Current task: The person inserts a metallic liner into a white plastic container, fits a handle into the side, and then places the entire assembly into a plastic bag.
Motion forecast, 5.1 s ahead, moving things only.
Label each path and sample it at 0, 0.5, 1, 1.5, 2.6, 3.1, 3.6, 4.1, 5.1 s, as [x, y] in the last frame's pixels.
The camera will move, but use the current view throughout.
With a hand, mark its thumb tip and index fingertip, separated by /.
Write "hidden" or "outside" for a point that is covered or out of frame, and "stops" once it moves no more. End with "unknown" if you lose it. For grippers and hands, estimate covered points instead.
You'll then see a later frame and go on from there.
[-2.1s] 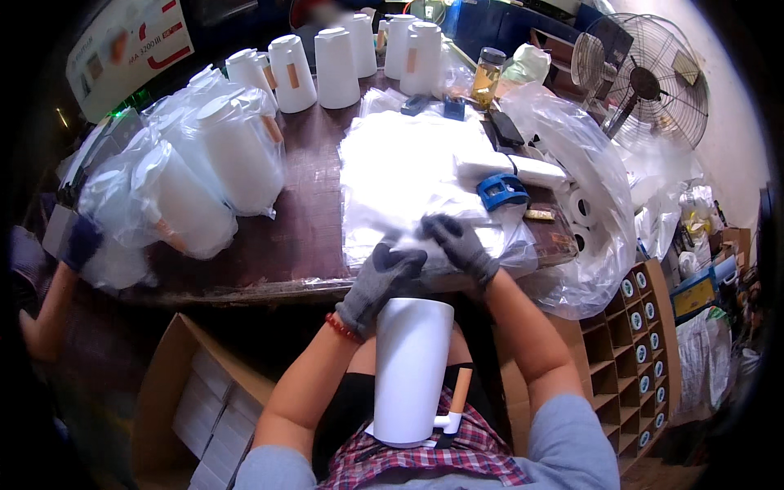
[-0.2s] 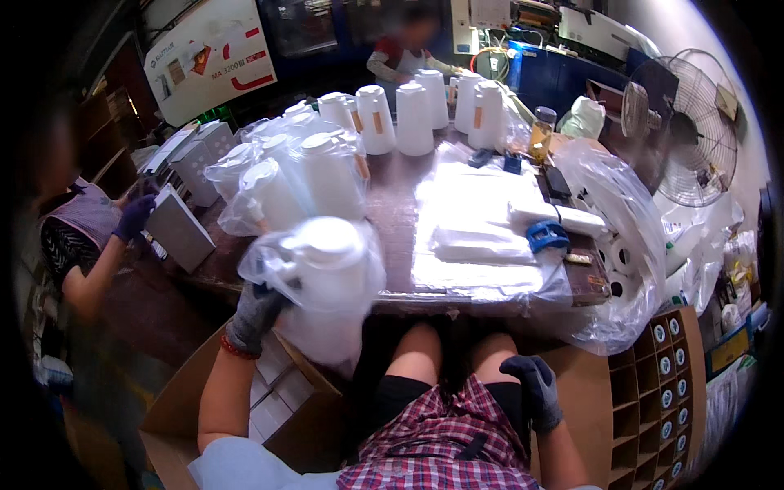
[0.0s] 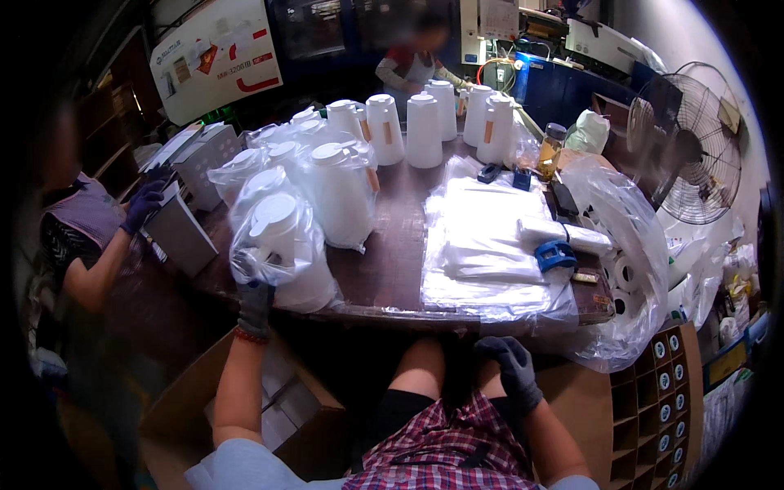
white plastic jug with wooden handle: [292, 251] [267, 227] stops
white plastic jug with wooden handle: [385, 129] [385, 129] [385, 129] [382, 129] [361, 251] [397, 248] [413, 256] [434, 265] [408, 392]
white plastic jug with wooden handle: [347, 122] [347, 122] [347, 122] [346, 124] [321, 163] [343, 224] [338, 248] stops
clear plastic bag: [282, 251] [257, 220] stops
shiny metallic liner: hidden hidden hidden hidden hidden hidden hidden [678, 408] [495, 407]
left hand: [270, 264]/[257, 249] [270, 240]/[241, 225] [405, 134]/[357, 127] [378, 129]/[359, 123] [321, 232]/[328, 223] [359, 265]/[354, 241] [361, 242]/[343, 226] [428, 247]/[417, 180] [352, 376]/[365, 371]
right hand: [493, 354]/[485, 345] [468, 327]/[462, 320] [435, 322]/[429, 308] [438, 325]/[431, 308] [631, 431]/[632, 423] [660, 437]/[663, 436] [666, 439]/[671, 440] [680, 407]/[688, 396] [476, 381]/[467, 385]

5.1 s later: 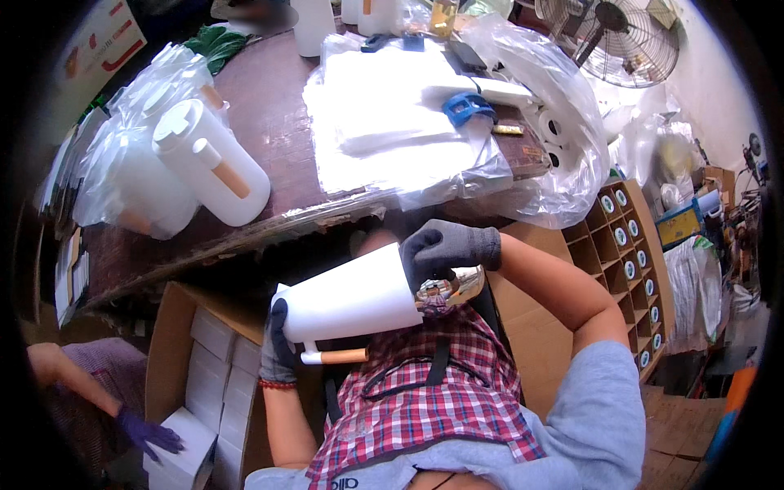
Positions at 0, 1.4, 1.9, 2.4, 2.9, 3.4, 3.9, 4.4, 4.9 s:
white plastic jug with wooden handle: [349, 298] [356, 285] [346, 282] [354, 317] [355, 277] [366, 280] [366, 291] [372, 297] [381, 314]
shiny metallic liner: [446, 290] [442, 279] [368, 277] [403, 312] [382, 265] hidden hidden hidden hidden
white plastic base ring: hidden hidden hidden hidden [561, 133] [436, 254] [433, 273] [437, 277] [447, 311]
left hand: [281, 304]/[296, 291] [281, 298]/[294, 266] [272, 284]/[299, 262] [283, 286]/[310, 278] [300, 275]/[316, 272] [287, 302]/[311, 278] [287, 313]/[312, 287] [294, 305]/[318, 294] [306, 301]/[329, 298]
right hand: [413, 266]/[406, 273] [429, 304]/[422, 256] [552, 135]/[547, 126] [550, 177]/[558, 168] [562, 133]/[560, 136] [437, 298]/[446, 264] [434, 325]/[423, 240] [436, 312]/[425, 235] [460, 364]/[421, 264]

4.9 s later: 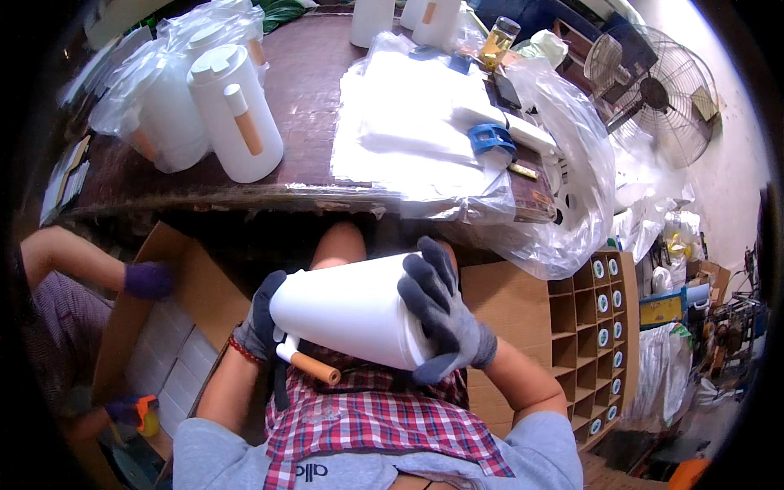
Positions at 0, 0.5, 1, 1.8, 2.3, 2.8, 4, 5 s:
white plastic jug with wooden handle: [352, 310] [367, 281] [404, 350] [352, 255] [353, 315] [440, 288] [369, 272] [363, 301]
white plastic base ring: [419, 321] [458, 284] [437, 315] [478, 273] [414, 371] [491, 275] [475, 282] [393, 225]
left hand: [282, 276]/[305, 281] [287, 282]/[299, 245] [388, 444]/[432, 430] [250, 257]/[263, 197] [308, 272]/[320, 278] [386, 362]/[423, 355] [288, 312]/[278, 236] [382, 201]/[383, 188]
right hand: [417, 377]/[406, 268] [463, 254]/[442, 225] [394, 292]/[359, 285] [461, 271]/[449, 233] [440, 353]/[427, 333] [456, 269]/[448, 250] [446, 270]/[430, 264] [441, 139]/[439, 140]

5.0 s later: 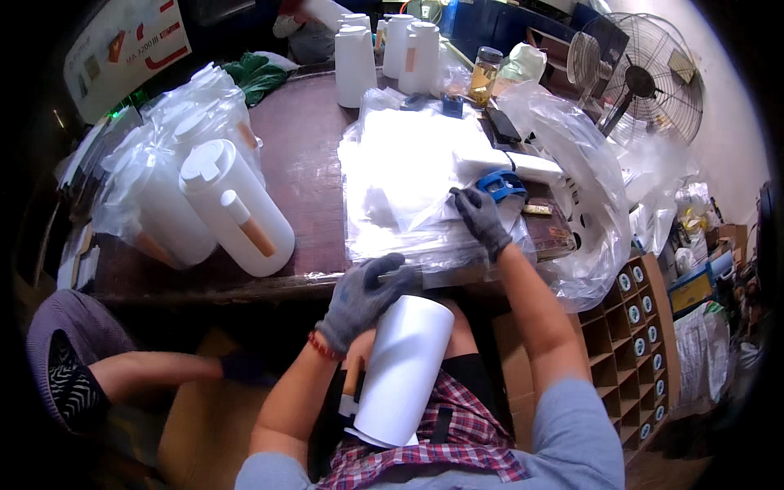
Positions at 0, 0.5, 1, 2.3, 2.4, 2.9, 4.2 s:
white plastic jug with wooden handle: [402, 370] [402, 370] [402, 370] [146, 268] [144, 264] [137, 220] hidden
white plastic jug with wooden handle: [239, 208] [239, 208] [239, 208] [239, 208] [239, 208] [239, 208] [217, 225]
clear plastic bag: [410, 190] [383, 291] [388, 348] [133, 267] [131, 263] [128, 217] hidden
white plastic base ring: [424, 307] [424, 307] [424, 307] [200, 292] [197, 289] hidden hidden
left hand: [406, 282]/[404, 266] [375, 314]/[380, 298] [332, 366]/[337, 365] [148, 308]/[130, 291] [147, 300]/[130, 284] [135, 226]/[129, 215] [193, 166]/[167, 161]
right hand: [452, 197]/[450, 197] [462, 311]/[458, 310] [434, 411]/[430, 400] [502, 355]/[493, 343] [513, 354]/[501, 344] [615, 319]/[616, 313] [657, 308]/[662, 289]

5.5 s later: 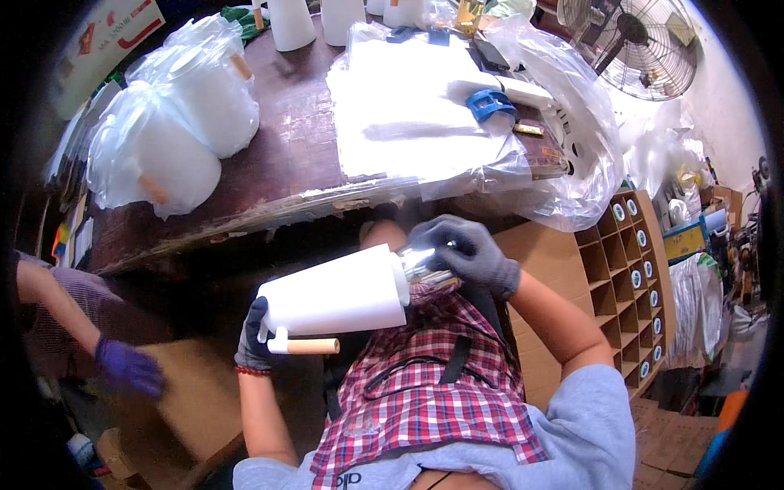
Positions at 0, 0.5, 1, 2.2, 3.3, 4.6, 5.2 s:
white plastic jug with wooden handle: [334, 294] [346, 290] [337, 302] [345, 314] [366, 279] [395, 254] [378, 290]
shiny metallic liner: [426, 269] [429, 270] [408, 289] [368, 307] hidden hidden hidden
white plastic base ring: hidden hidden hidden hidden [430, 257] [503, 218] [483, 292]
left hand: [263, 302]/[280, 287] [275, 291]/[292, 283] [274, 305]/[286, 282] [278, 285]/[309, 278] [285, 301]/[311, 275] [306, 321]/[301, 255] [263, 272]/[299, 254]
right hand: [434, 254]/[422, 243] [440, 291]/[450, 249] [404, 312]/[402, 274] [557, 179]/[566, 173] [430, 313]/[430, 258] [516, 210]/[464, 193] [485, 372]/[483, 273]

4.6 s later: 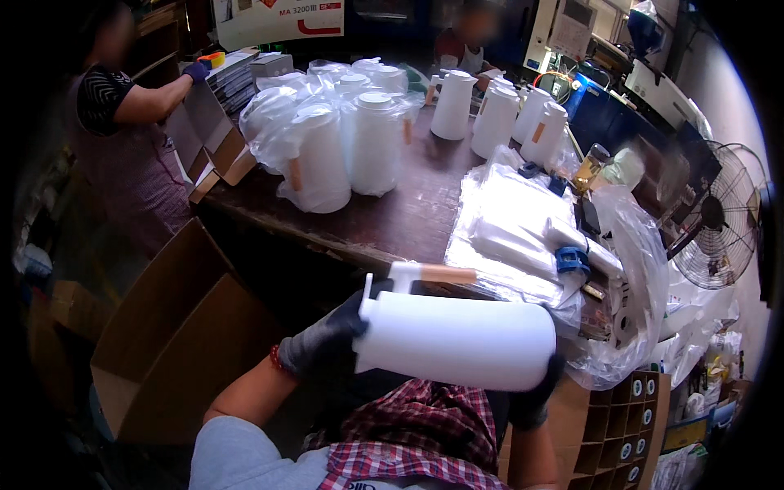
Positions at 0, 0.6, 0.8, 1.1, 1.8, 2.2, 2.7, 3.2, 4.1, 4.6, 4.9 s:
white plastic jug with wooden handle: [453, 341] [428, 357] [453, 355] [451, 393] [417, 359] [431, 352] [479, 362] [459, 357] [458, 363] stops
clear plastic bag: hidden hidden hidden hidden hidden hidden hidden [509, 236] [481, 278] [466, 335] [456, 359]
white plastic base ring: [545, 348] [508, 387] [523, 347] [498, 357] [468, 379] [504, 378] [519, 311] [487, 314] stops
left hand: [381, 343]/[397, 300] [368, 294]/[395, 299] [417, 413]/[449, 329] [416, 450]/[473, 460] [398, 329]/[409, 335] [382, 329]/[403, 314] [424, 427]/[466, 445] [445, 428]/[476, 405] [453, 303]/[453, 289] [419, 337]/[417, 332] [378, 407]/[385, 395]
right hand: [558, 342]/[527, 317] [486, 442]/[524, 364] [543, 343]/[514, 322] [511, 345]/[488, 328] [489, 399]/[473, 393] [511, 380]/[515, 358] [514, 320]/[506, 315] [535, 249]/[532, 246] [529, 321]/[519, 322] [467, 401]/[468, 397] [456, 444]/[455, 433]

